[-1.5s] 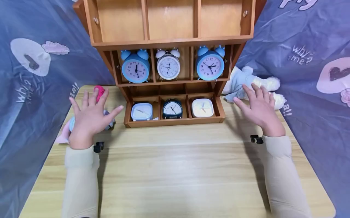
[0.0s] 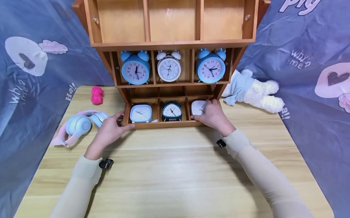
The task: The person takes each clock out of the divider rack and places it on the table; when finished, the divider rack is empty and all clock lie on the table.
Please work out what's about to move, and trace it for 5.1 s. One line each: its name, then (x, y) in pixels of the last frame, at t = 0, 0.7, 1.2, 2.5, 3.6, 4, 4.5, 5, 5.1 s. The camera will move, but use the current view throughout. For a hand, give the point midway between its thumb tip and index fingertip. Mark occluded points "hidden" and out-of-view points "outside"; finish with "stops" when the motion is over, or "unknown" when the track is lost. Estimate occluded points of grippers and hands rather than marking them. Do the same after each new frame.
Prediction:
white square alarm clock: (200, 108) (201, 107) (204, 105) (234, 105) (235, 110) stops
right hand: (203, 110) (205, 107) (209, 105) (239, 104) (240, 108) (240, 108) (240, 107) (242, 106) (242, 104)

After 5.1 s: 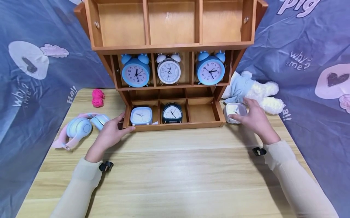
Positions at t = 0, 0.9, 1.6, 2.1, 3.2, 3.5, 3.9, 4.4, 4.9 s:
right hand: (242, 106) (197, 110) (177, 110) (173, 112) (171, 112) (172, 112) (173, 112) stops

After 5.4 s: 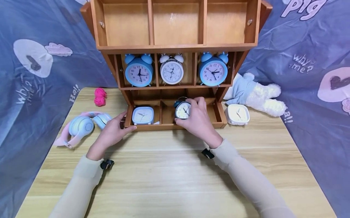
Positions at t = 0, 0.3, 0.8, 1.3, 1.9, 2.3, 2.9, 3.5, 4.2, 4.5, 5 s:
dark green twin-bell alarm clock: (183, 110) (190, 110) (204, 110) (218, 112) (234, 114) (252, 115) (268, 117) (267, 119) (264, 119) stops
right hand: (184, 110) (191, 111) (205, 110) (220, 112) (237, 113) (256, 114) (272, 116) (270, 117) (267, 117) stops

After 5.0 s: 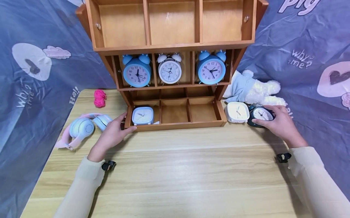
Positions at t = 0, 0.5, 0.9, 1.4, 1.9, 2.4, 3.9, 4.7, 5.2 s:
right hand: (264, 113) (267, 113) (269, 111) (263, 108) (244, 112) (218, 117) (153, 112) (142, 111) (140, 113)

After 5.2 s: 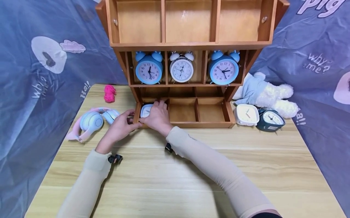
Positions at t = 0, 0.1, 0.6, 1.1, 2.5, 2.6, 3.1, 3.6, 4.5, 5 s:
light blue square alarm clock: (149, 112) (149, 112) (149, 112) (149, 111) (148, 109) (147, 110) (147, 118) (147, 128) (146, 137) (147, 139)
right hand: (149, 110) (150, 110) (149, 110) (149, 111) (148, 108) (147, 109) (147, 116) (147, 126) (147, 136) (147, 138)

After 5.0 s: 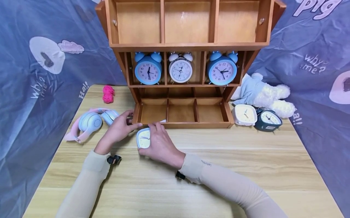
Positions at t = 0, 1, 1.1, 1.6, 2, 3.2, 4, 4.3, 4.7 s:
right hand: (146, 138) (147, 139) (147, 138) (147, 137) (146, 136) (171, 103) (192, 90) (207, 83) (224, 79)

